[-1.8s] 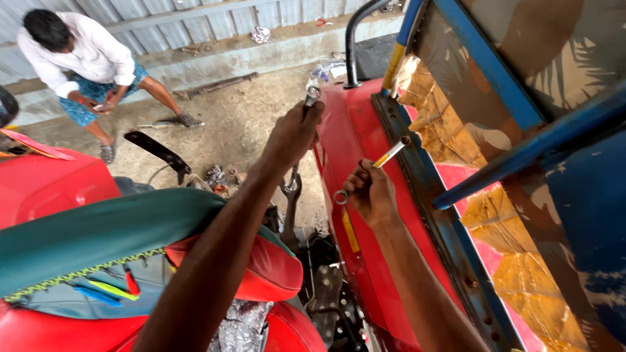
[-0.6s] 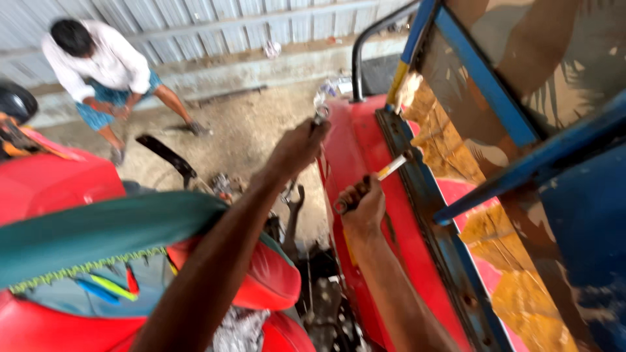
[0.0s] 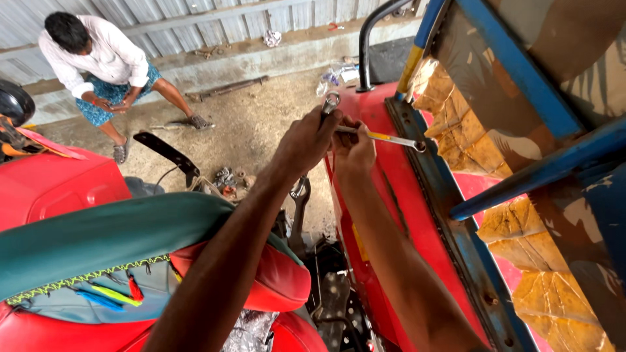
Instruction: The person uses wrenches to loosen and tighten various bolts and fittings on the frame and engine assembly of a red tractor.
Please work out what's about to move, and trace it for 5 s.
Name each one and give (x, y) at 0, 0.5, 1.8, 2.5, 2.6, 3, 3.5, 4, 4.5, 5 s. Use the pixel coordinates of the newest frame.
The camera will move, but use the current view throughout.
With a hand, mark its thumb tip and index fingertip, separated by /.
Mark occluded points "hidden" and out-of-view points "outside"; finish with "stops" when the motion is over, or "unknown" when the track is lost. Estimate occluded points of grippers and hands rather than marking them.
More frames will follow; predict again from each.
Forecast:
larger silver ring wrench with yellow band: (375, 136) (376, 149) (374, 162) (358, 155) (358, 155) (360, 169) (306, 148) (308, 148) (308, 150) (311, 165)
smaller silver ring wrench with yellow band: (314, 146) (317, 143) (350, 158) (340, 154) (339, 153) (341, 167) (381, 161) (381, 146) (378, 123) (382, 122)
left hand: (337, 111)/(332, 126) (340, 107)/(335, 128) (368, 107)/(374, 129) (327, 89)/(346, 115) (327, 87)/(345, 114) (356, 104)/(373, 129) (315, 98)/(324, 86) (318, 100)/(330, 92) (320, 104)/(332, 99) (322, 118)/(335, 115)
right hand: (366, 126)/(356, 122) (363, 139)/(356, 143) (381, 174)/(367, 161) (358, 167)/(351, 160) (359, 164)/(351, 160) (344, 182)/(340, 177) (389, 151)/(375, 151) (391, 141)/(380, 138) (405, 125)/(387, 120) (407, 122)/(397, 117)

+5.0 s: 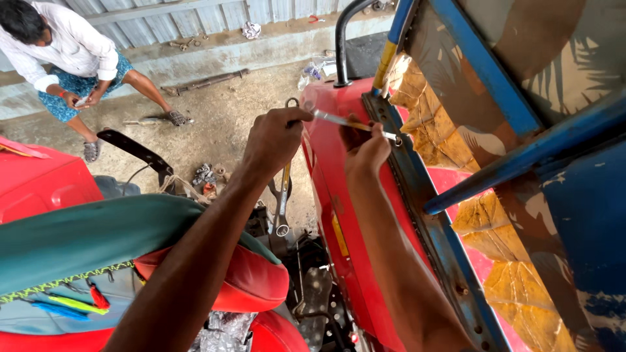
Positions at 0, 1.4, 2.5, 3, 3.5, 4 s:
larger silver ring wrench with yellow band: (287, 169) (336, 225) (385, 170) (394, 153) (381, 154) (374, 165)
smaller silver ring wrench with yellow band: (354, 124) (352, 125) (344, 127) (343, 127) (344, 129) (345, 133)
left hand: (295, 122)/(308, 119) (306, 111)/(308, 125) (296, 113)/(303, 122) (304, 116)/(302, 116) (307, 118)/(301, 118) (308, 112)/(301, 119)
right hand: (377, 123)/(367, 119) (342, 234)/(334, 243) (389, 178)/(387, 160) (380, 174)/(392, 150) (383, 173)/(387, 152) (378, 167)/(363, 179)

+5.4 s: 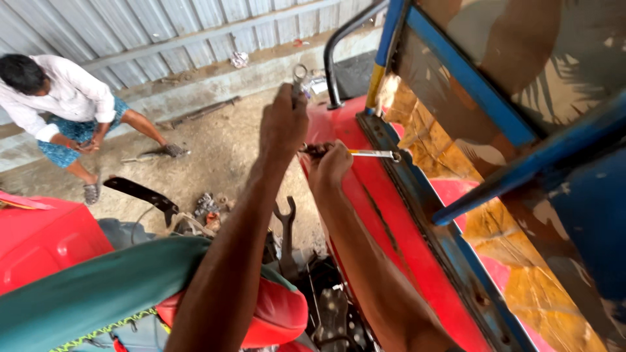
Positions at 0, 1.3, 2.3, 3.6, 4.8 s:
larger silver ring wrench with yellow band: (291, 132) (296, 150) (300, 156) (307, 167) (303, 131)
smaller silver ring wrench with yellow band: (351, 153) (403, 203) (401, 202) (418, 173) (355, 140)
left hand: (304, 94)/(300, 94) (317, 125)/(313, 128) (327, 133)/(324, 137) (339, 150)/(336, 155) (315, 88)/(312, 87)
right hand: (336, 141)/(333, 148) (388, 210)/(393, 217) (406, 205)/(392, 207) (429, 169)/(410, 156) (367, 135)/(355, 130)

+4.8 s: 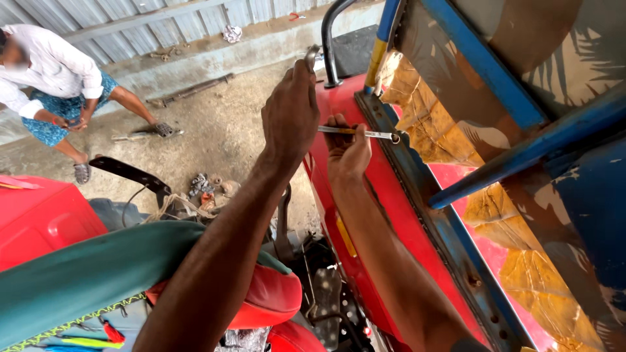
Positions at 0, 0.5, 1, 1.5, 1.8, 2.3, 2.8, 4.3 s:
larger silver ring wrench with yellow band: (298, 122) (300, 119) (301, 125) (304, 155) (304, 166) (388, 188) (376, 190) (300, 136)
smaller silver ring wrench with yellow band: (351, 132) (351, 131) (351, 131) (349, 131) (348, 131) (345, 134) (347, 135) (406, 193)
left hand: (311, 76)/(308, 75) (313, 77)/(309, 76) (316, 84)/(314, 81) (307, 132)/(309, 130) (311, 123)/(311, 129) (306, 126)/(306, 128) (313, 127)/(305, 121) (319, 101)/(316, 102)
right hand: (364, 127)/(352, 122) (367, 124)/(358, 120) (366, 122)/(359, 121) (365, 125)/(353, 122) (294, 182)/(282, 187) (386, 197)/(369, 203) (371, 189)/(360, 203) (412, 176)/(395, 174)

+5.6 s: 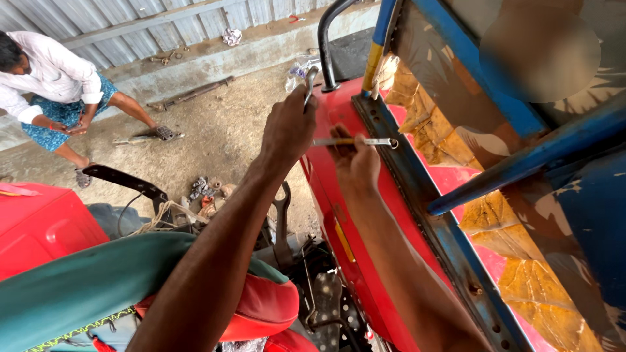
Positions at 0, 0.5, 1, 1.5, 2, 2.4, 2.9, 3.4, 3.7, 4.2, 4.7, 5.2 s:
larger silver ring wrench with yellow band: (295, 135) (296, 138) (295, 146) (290, 160) (302, 179) (302, 168) (304, 143) stops
smaller silver ring wrench with yellow band: (347, 142) (347, 137) (344, 138) (347, 139) (377, 182) (399, 179) (357, 153) (347, 131) (378, 184) (346, 156) (342, 114) (398, 184)
left hand: (312, 97)/(311, 104) (315, 103)/(312, 100) (309, 112)/(310, 100) (299, 139)/(298, 143) (332, 184)/(338, 186) (331, 160)/(341, 156) (317, 117)/(327, 118) (318, 114)/(323, 115) (313, 114)/(319, 119) (315, 117)/(323, 120) (314, 115)/(320, 116) (316, 117)/(324, 120)
right hand: (361, 135)/(354, 131) (362, 129)/(357, 127) (363, 130)/(358, 127) (359, 126)/(355, 130) (373, 176)/(358, 175) (404, 180)/(388, 177) (352, 153)/(345, 152) (340, 127)/(333, 123) (375, 185)/(363, 180) (353, 148)/(347, 150) (362, 113)/(350, 108) (399, 158)/(383, 160)

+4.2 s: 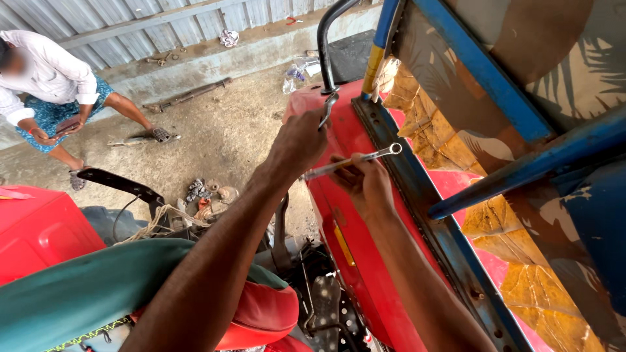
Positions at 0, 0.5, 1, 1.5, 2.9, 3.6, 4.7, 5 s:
larger silver ring wrench with yellow band: (306, 154) (306, 150) (308, 149) (310, 153) (314, 157) (329, 157) (323, 165) (322, 167)
smaller silver ring wrench with yellow band: (351, 161) (347, 118) (404, 191) (405, 193) (381, 179) (325, 160) (320, 169) (318, 171)
left hand: (321, 122)/(328, 126) (320, 121)/(325, 121) (321, 122)/(330, 125) (331, 129)/(336, 134) (352, 136)/(344, 151) (365, 113)/(350, 137) (362, 124)/(345, 143) (362, 129)/(342, 148)
right hand: (359, 154)/(353, 155) (368, 117)/(356, 113) (406, 165)/(390, 167) (407, 171)/(393, 167) (381, 173)/(367, 173) (390, 145)/(391, 139) (381, 136)/(393, 128) (391, 146)/(392, 137)

